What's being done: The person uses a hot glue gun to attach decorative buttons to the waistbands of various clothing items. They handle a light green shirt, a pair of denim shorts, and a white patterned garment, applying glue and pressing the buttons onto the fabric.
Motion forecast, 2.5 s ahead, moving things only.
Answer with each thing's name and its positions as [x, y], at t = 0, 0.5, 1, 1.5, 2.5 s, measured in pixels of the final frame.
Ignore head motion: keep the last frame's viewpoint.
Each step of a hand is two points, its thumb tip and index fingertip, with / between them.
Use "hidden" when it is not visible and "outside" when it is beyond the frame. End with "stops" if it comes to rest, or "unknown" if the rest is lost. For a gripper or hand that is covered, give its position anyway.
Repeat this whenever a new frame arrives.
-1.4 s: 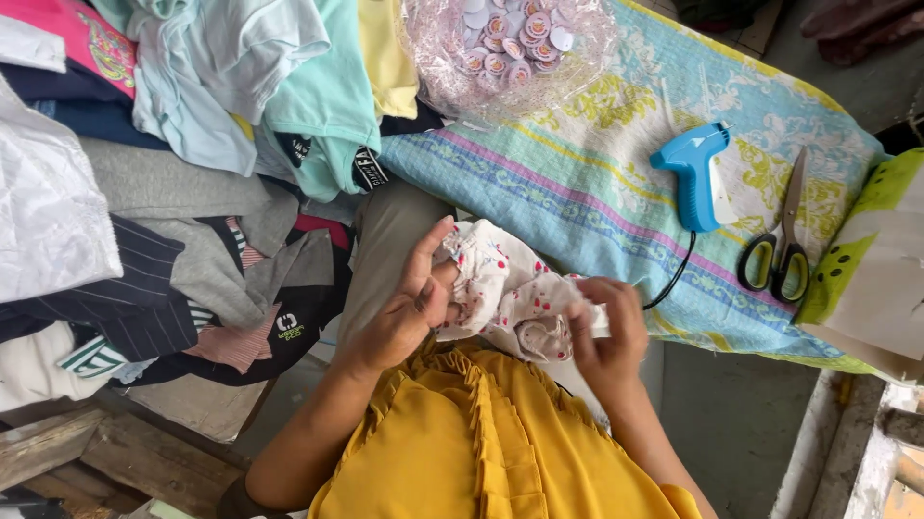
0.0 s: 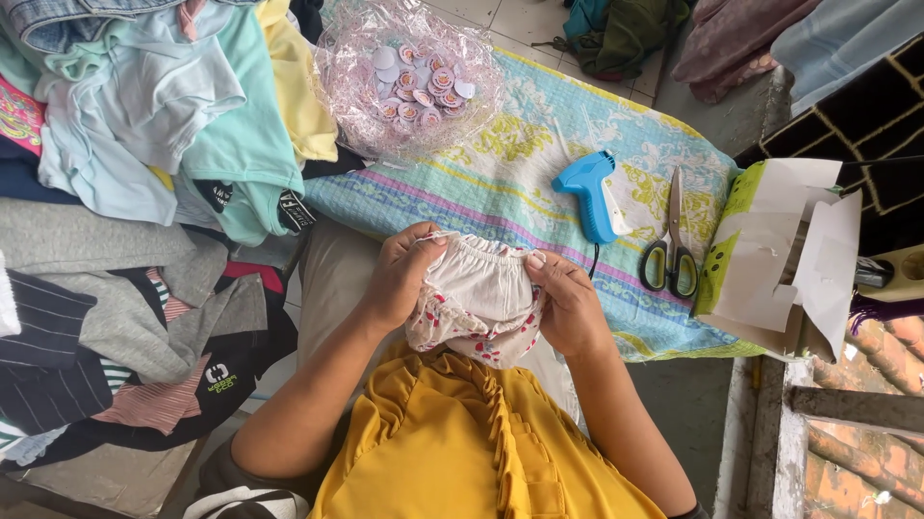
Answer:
white garment with red floral pattern: [476, 300] [433, 297] [344, 281] [410, 297] [369, 302]
left hand: [440, 239]/[441, 258] [415, 254]/[407, 235] [275, 277]/[234, 255] [304, 295]/[291, 299] [341, 334]/[342, 351]
right hand: [531, 261]/[515, 270] [459, 250]/[453, 229] [441, 299]/[435, 292] [500, 246]/[471, 266] [374, 325]/[388, 288]

